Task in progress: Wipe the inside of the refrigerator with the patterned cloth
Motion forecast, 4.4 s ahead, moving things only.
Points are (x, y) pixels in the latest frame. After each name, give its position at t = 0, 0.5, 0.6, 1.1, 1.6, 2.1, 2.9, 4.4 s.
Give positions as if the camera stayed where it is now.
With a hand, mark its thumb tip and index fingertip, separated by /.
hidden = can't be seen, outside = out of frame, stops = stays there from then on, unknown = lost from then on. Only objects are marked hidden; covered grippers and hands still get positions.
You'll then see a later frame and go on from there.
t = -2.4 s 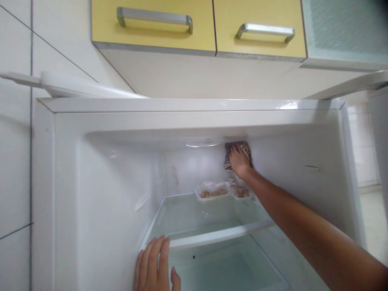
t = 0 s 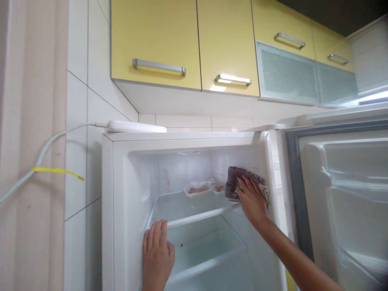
brown patterned cloth: (246, 185) (227, 174) (223, 171) (227, 173) (231, 175) (235, 177) (209, 170) (204, 163)
right hand: (241, 193)/(237, 189) (222, 177)/(221, 174) (219, 175)/(217, 172) unknown

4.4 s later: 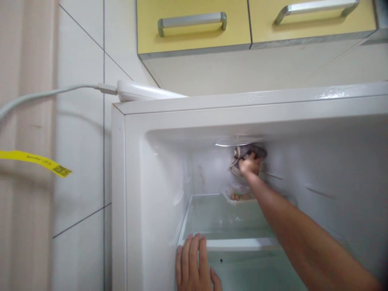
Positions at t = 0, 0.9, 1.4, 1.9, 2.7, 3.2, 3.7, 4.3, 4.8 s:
brown patterned cloth: (249, 158) (199, 188) (210, 158) (250, 163) (196, 191) (207, 204) (193, 198) (171, 190) (157, 198)
left hand: (205, 266)/(204, 239) (208, 268)/(205, 240) (208, 265)/(205, 240) (206, 264)/(204, 239) (207, 266)/(204, 239) (200, 276)/(204, 240) (227, 289)/(242, 269) (199, 203)/(200, 190) (180, 219)/(188, 194)
right hand: (243, 159)/(249, 153) (199, 196)/(199, 191) (209, 159)/(206, 158) (253, 164)/(256, 160) (200, 196)/(200, 191) (209, 202)/(204, 203) unknown

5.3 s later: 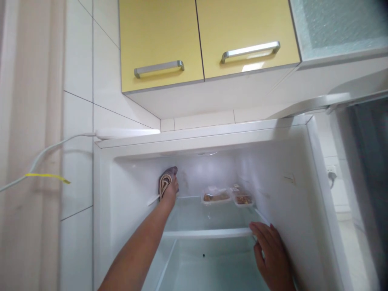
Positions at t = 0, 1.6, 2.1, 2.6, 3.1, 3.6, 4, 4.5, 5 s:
brown patterned cloth: hidden (159, 193) (175, 184) (161, 191) (131, 204) (162, 170) (173, 166) (168, 173) (135, 198)

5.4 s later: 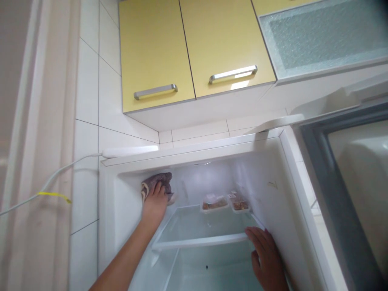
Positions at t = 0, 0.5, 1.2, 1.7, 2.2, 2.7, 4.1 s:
brown patterned cloth: (157, 188) (173, 192) (157, 213) (147, 226) (166, 201) (159, 183) (161, 179)
left hand: (165, 197)/(165, 198) (177, 201)/(181, 198) (163, 230)/(168, 226) (152, 240)/(159, 236) (173, 198)/(176, 196) (143, 179)/(156, 167) (146, 176)/(149, 169)

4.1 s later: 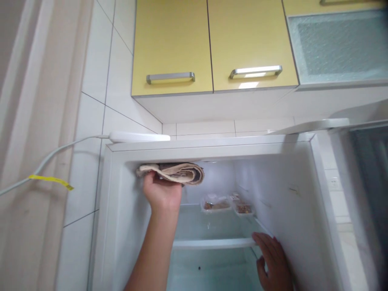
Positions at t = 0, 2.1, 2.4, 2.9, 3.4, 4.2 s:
brown patterned cloth: (172, 172) (237, 167) (271, 172) (242, 167) (208, 167) (238, 168)
left hand: (155, 167)/(159, 160) (179, 256)/(187, 239) stops
right hand: (263, 258)/(252, 238) (252, 154)/(242, 150) (290, 170)/(289, 160) (255, 155)/(250, 153) (214, 160)/(210, 156) (244, 165)/(245, 159)

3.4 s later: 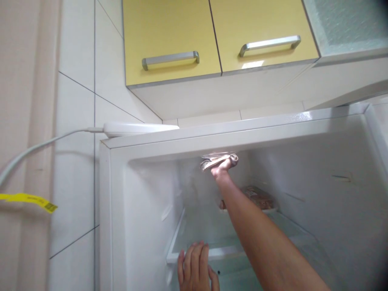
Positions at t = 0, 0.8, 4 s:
brown patterned cloth: (219, 161) (260, 157) (278, 164)
right hand: (226, 153)/(220, 149) (268, 153)/(268, 146) (298, 160)/(295, 156)

